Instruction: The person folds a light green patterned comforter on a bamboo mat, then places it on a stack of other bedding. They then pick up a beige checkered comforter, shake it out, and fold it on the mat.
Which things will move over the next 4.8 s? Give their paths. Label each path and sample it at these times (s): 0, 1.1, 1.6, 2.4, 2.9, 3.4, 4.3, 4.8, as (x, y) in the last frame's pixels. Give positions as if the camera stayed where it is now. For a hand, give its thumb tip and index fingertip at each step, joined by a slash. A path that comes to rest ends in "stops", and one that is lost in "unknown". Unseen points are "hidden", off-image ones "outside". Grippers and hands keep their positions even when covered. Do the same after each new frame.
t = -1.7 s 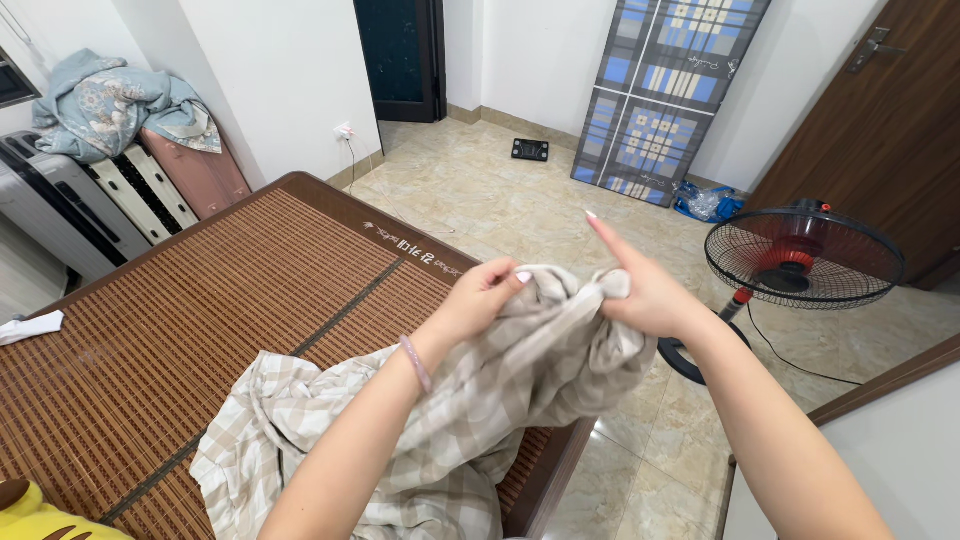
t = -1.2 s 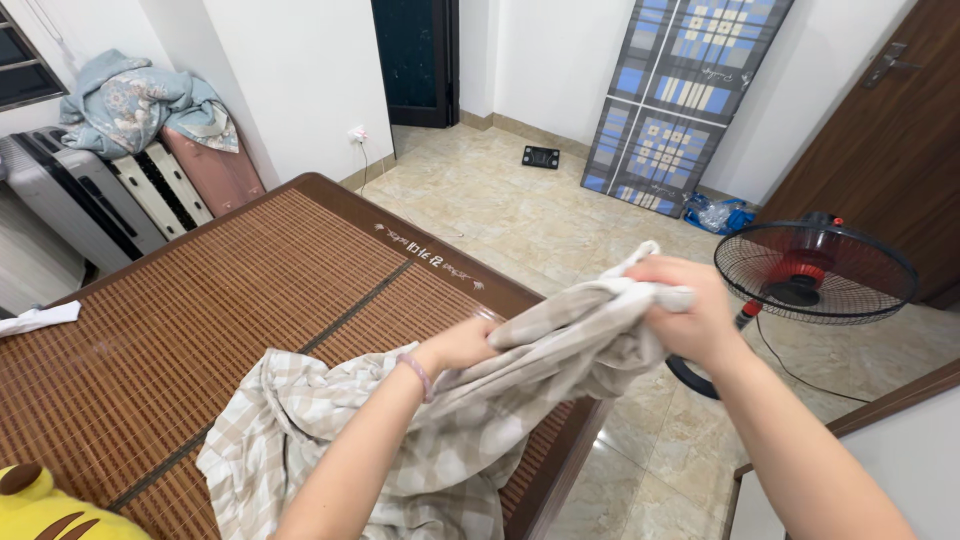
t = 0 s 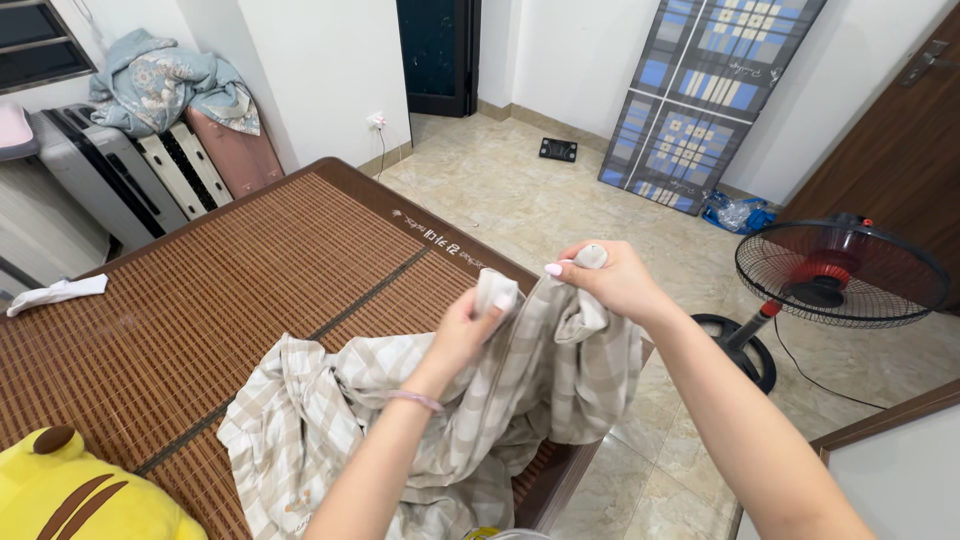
beige checkered comforter: (458, 413) (414, 432) (480, 391) (453, 351) (420, 397) (435, 408) (426, 414) (423, 421)
left hand: (505, 305)/(505, 291) (542, 371)/(534, 345) (476, 400)/(462, 383) (414, 325)/(398, 313) (537, 338)/(529, 320) (520, 339)/(507, 340) (527, 333)/(522, 315) (514, 384)/(504, 375)
right hand: (553, 271)/(559, 269) (553, 342)/(544, 321) (696, 219)/(704, 216) (617, 228)/(622, 218) (538, 326)/(532, 312) (569, 311)/(572, 300) (546, 325)/(550, 308) (560, 320)/(567, 308)

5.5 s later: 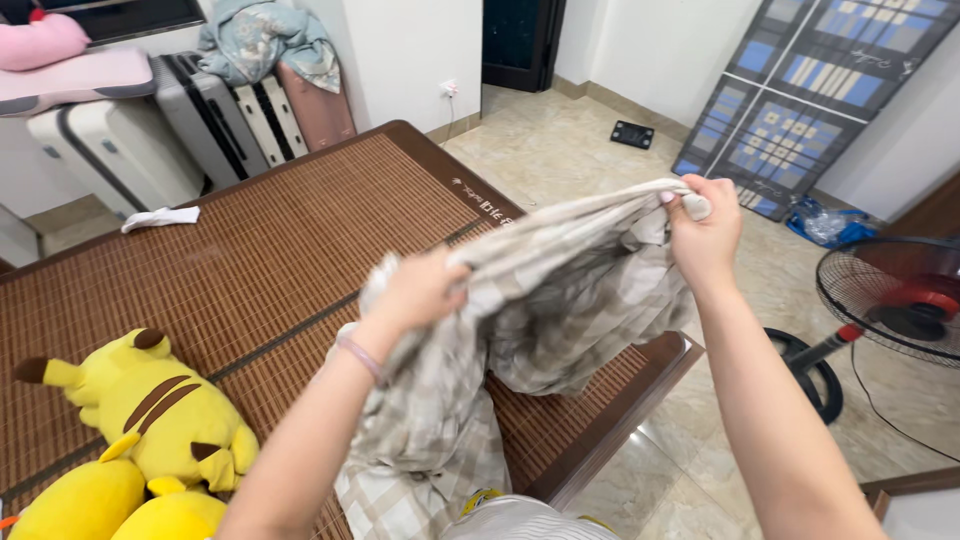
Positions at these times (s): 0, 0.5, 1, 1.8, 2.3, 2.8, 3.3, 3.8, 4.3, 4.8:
beige checkered comforter: (487, 330) (471, 374) (461, 394) (455, 385) (461, 406) (478, 378) (488, 367) (455, 316) (484, 391) (477, 373)
left hand: (465, 291)/(461, 279) (492, 301)/(489, 303) (482, 311)/(491, 314) (512, 267)/(513, 279) (539, 332)/(538, 315) (427, 331)/(417, 326) (434, 393)/(430, 381) (357, 238)/(347, 233) (526, 356)/(502, 315) (535, 345)/(519, 328)
right hand: (658, 199)/(672, 189) (537, 311)/(537, 303) (525, 315)/(516, 314) (531, 278)/(525, 285) (566, 286)/(559, 295) (616, 272)/(596, 269) (657, 233)/(623, 222) (658, 198)/(626, 190) (609, 228)/(592, 222) (610, 238)/(589, 232)

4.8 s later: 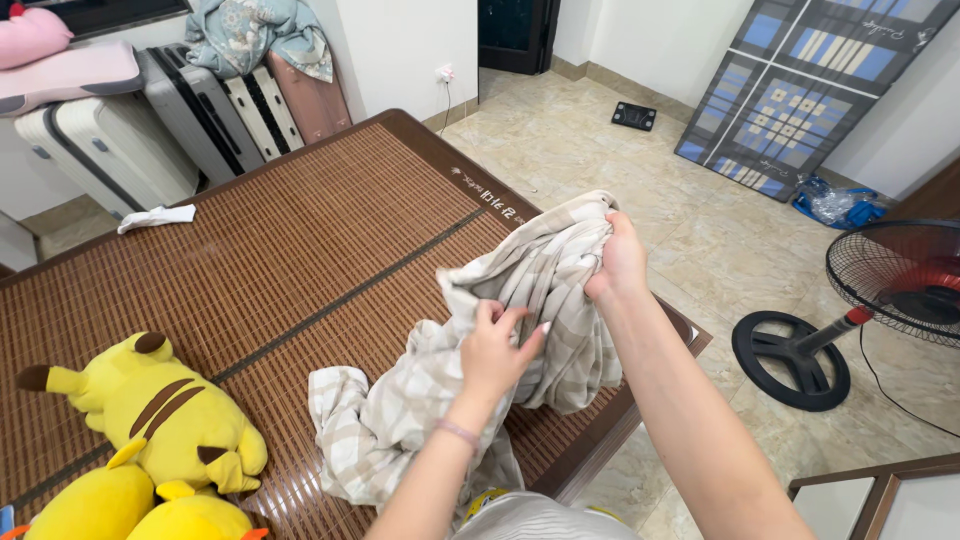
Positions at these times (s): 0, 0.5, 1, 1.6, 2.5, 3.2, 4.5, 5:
beige checkered comforter: (473, 353) (498, 342) (473, 398) (489, 341) (464, 316) (496, 330) (492, 359) (479, 384)
left hand: (530, 323)/(514, 306) (443, 320)/(440, 319) (472, 342)/(462, 318) (409, 369)/(398, 368) (330, 282)/(319, 263) (468, 341)/(446, 310) (365, 233)/(360, 192) (477, 312)/(470, 303)
right hand: (607, 212)/(586, 205) (664, 191)/(654, 193) (497, 304)/(488, 294) (630, 169)/(625, 169) (601, 181)/(598, 180) (580, 196)/(575, 196) (593, 228)/(573, 240) (552, 238)/(543, 243)

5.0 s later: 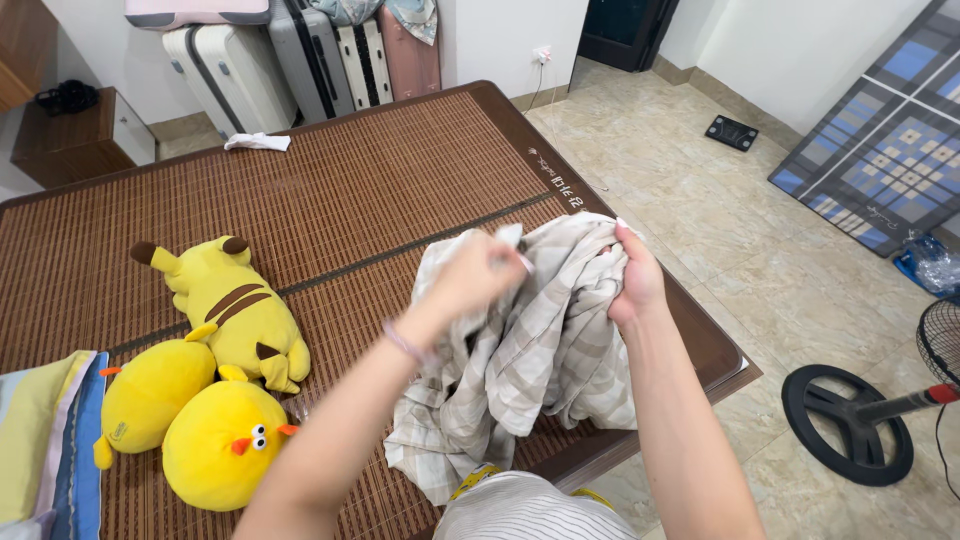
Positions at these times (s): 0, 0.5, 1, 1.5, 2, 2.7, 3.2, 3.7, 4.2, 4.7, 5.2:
beige checkered comforter: (510, 345) (516, 335) (520, 355) (525, 343) (522, 334) (516, 328) (519, 333) (515, 340) (514, 354) (461, 284) (498, 338)
left hand: (524, 275)/(520, 267) (501, 227)/(499, 235) (521, 277)/(508, 241) (528, 297)/(531, 290) (560, 331)/(550, 300) (553, 331)/(545, 342) (534, 278)/(534, 255) (515, 281)/(512, 263) (531, 270)/(524, 255) (243, 109)/(236, 118) (456, 185)/(458, 190)
right hand: (616, 224)/(605, 227) (584, 257)/(590, 254) (589, 283)/(582, 280) (642, 274)/(616, 264) (643, 263)/(618, 254) (650, 266)/(625, 256) (599, 274)/(607, 265) (598, 285)/(601, 270) (528, 296)/(537, 272) (859, 241)/(866, 252) (635, 185)/(633, 180)

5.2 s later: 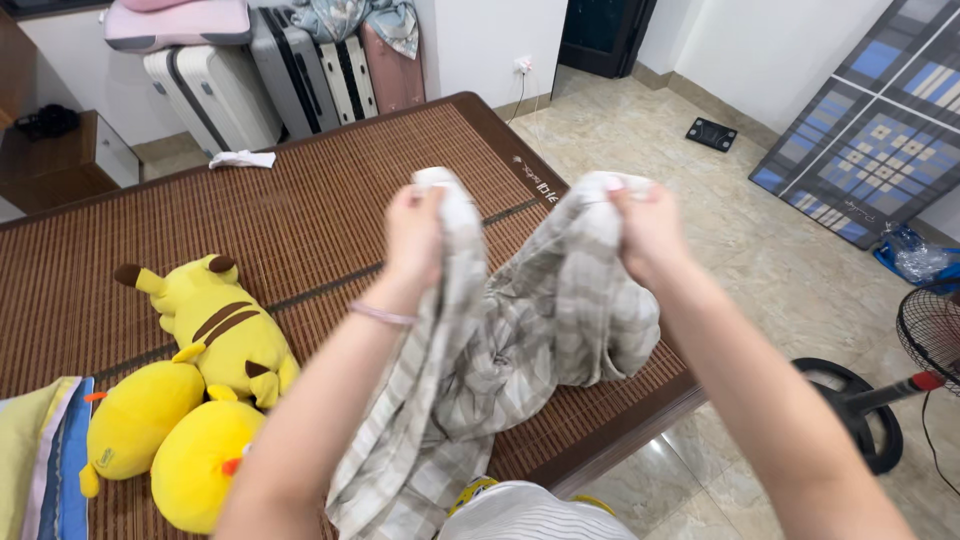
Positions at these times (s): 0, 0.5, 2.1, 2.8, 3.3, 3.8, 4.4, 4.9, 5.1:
beige checkered comforter: (487, 345) (467, 333) (500, 140) (529, 265) (529, 273) (518, 293) (530, 299) (522, 324) (529, 318)
left hand: (439, 196)/(441, 201) (561, 247)/(557, 234) (308, 107)/(295, 94) (407, 347)/(372, 338) (427, 379)/(412, 368) (400, 365)/(402, 367) (457, 382)/(447, 371) (479, 419)/(448, 408) (456, 392)/(442, 392)
right hand: (612, 189)/(610, 185) (580, 220)/(561, 212) outside (718, 62)/(727, 53) (748, 92)/(761, 78) (698, 90)/(705, 76) (748, 152)/(750, 142) (689, 208)/(695, 197) (685, 213)/(687, 206)

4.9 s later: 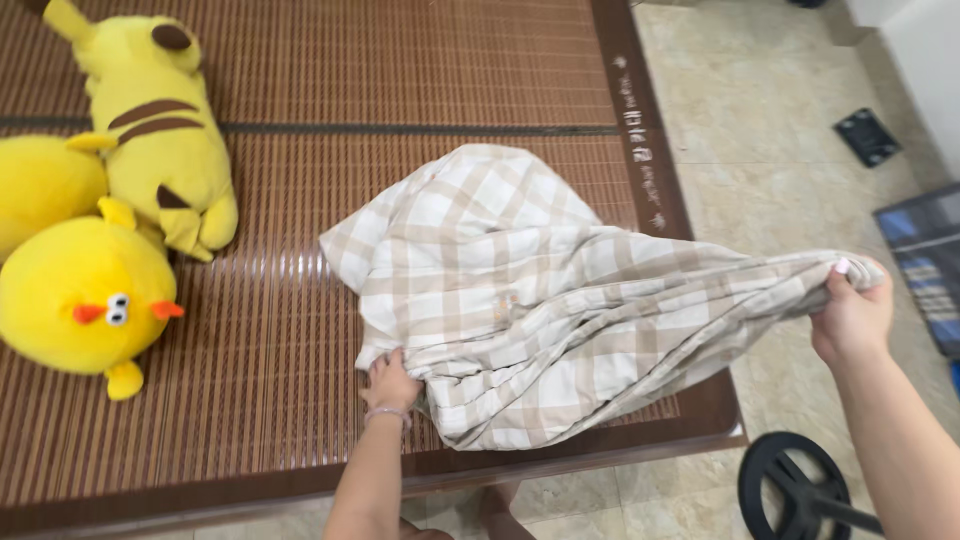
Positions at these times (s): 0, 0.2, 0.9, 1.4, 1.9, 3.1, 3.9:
beige checkered comforter: (525, 300) (538, 298) (543, 217) (497, 314) (504, 321) (487, 341) (453, 342)
left hand: (426, 376)/(399, 346) (412, 338)/(397, 329) (33, 174)/(8, 188) (359, 187)/(376, 186) (537, 296)/(534, 240) (280, 349)/(299, 335) (203, 309)/(170, 286)
right hand: (832, 266)/(851, 256) (817, 267)/(828, 259) (949, 139)/(926, 115) (662, 221)/(658, 195) (566, 272)/(546, 244) (581, 305)/(555, 266) (592, 292)/(578, 236)

